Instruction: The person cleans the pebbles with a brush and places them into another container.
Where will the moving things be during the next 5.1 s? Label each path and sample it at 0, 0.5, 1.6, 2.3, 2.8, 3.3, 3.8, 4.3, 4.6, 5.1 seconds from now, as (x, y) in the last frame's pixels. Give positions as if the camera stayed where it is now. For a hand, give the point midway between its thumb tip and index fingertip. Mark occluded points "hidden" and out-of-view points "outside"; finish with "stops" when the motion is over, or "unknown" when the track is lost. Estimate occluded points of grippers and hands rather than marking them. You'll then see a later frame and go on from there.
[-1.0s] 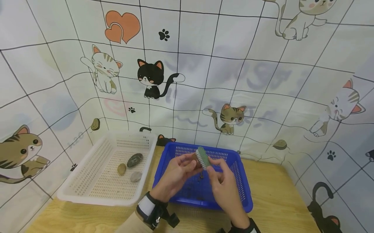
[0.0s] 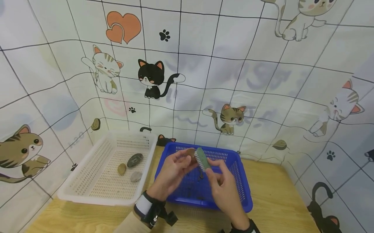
green scrub brush: (204, 162) (203, 164) (208, 162) (214, 160) (213, 160) (209, 162) (208, 162) (209, 163) (210, 162) (205, 164)
reddish-brown pebble: (191, 157) (191, 158) (196, 164) (191, 157) (192, 157) (193, 158) (192, 158) (191, 157) stops
right hand: (208, 165) (207, 165) (211, 164) (217, 162) (217, 162) (213, 164) (213, 165) (213, 164) (214, 164) (210, 166)

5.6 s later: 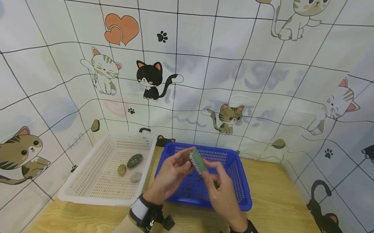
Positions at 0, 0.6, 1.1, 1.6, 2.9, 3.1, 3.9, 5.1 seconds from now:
green scrub brush: (200, 165) (205, 162) (204, 163) (203, 163) (205, 162) (207, 161) (204, 164) (201, 162)
reddish-brown pebble: (189, 159) (191, 157) (191, 158) (189, 157) (194, 160) (197, 163) (192, 158) (191, 158)
right hand: (204, 168) (211, 165) (207, 167) (208, 166) (210, 166) (211, 164) (209, 166) (205, 165)

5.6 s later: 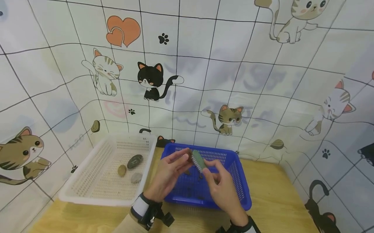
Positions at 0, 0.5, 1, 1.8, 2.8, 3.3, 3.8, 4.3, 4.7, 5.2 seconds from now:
green scrub brush: (200, 164) (202, 163) (205, 163) (203, 164) (205, 161) (203, 163) (207, 161) (205, 162) (203, 163) (208, 161)
reddish-brown pebble: (189, 157) (189, 156) (192, 157) (189, 156) (196, 164) (193, 160) (198, 164) (194, 162) (191, 160) (199, 164)
left hand: (191, 154) (190, 153) (193, 154) (190, 153) (197, 159) (195, 156) (198, 160) (198, 161) (195, 155) (201, 160)

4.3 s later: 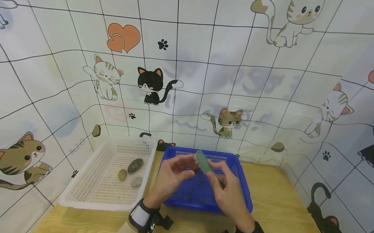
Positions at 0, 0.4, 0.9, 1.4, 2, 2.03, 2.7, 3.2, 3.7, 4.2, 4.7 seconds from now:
green scrub brush: (205, 165) (203, 166) (207, 164) (202, 167) (211, 163) (211, 163) (216, 161) (219, 161) stops
reddish-brown pebble: (194, 164) (191, 162) (198, 167) (187, 157) (178, 154) (177, 153) (147, 147) (133, 146) (134, 156) (136, 166) (138, 176)
left hand: (198, 164) (194, 158) (201, 162) (190, 153) (176, 149) (175, 149) (148, 142) (142, 146) (145, 168) (145, 173) (152, 157)
right hand: (209, 169) (207, 170) (211, 167) (208, 170) (215, 165) (216, 165) (219, 164) (222, 163) stops

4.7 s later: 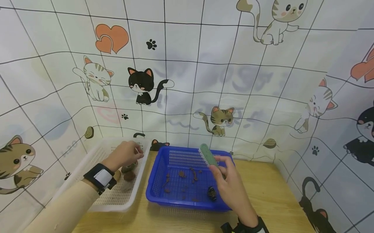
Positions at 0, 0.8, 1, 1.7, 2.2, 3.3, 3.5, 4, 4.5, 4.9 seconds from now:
green scrub brush: (210, 159) (214, 156) (215, 156) (225, 153) (226, 153) (223, 153) (219, 154) (205, 160) (200, 163) (200, 162)
dark mud-streaked pebble: (212, 193) (212, 193) (212, 193) (212, 193) (214, 191) (200, 159) (195, 158) (190, 162) (189, 164) (187, 161)
left hand: (144, 157) (188, 166) (200, 174) (220, 193) (217, 195) (204, 161) (199, 159) (193, 162) (191, 163) (188, 160)
right hand: (214, 162) (218, 160) (220, 159) (228, 156) (230, 156) (227, 157) (223, 158) (209, 164) (203, 166) (204, 165)

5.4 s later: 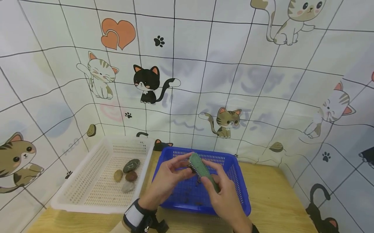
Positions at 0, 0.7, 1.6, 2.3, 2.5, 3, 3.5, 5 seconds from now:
dark mud-streaked pebble: (191, 165) (191, 168) (194, 170) (195, 168) (191, 164) (196, 171) (190, 169) (193, 167)

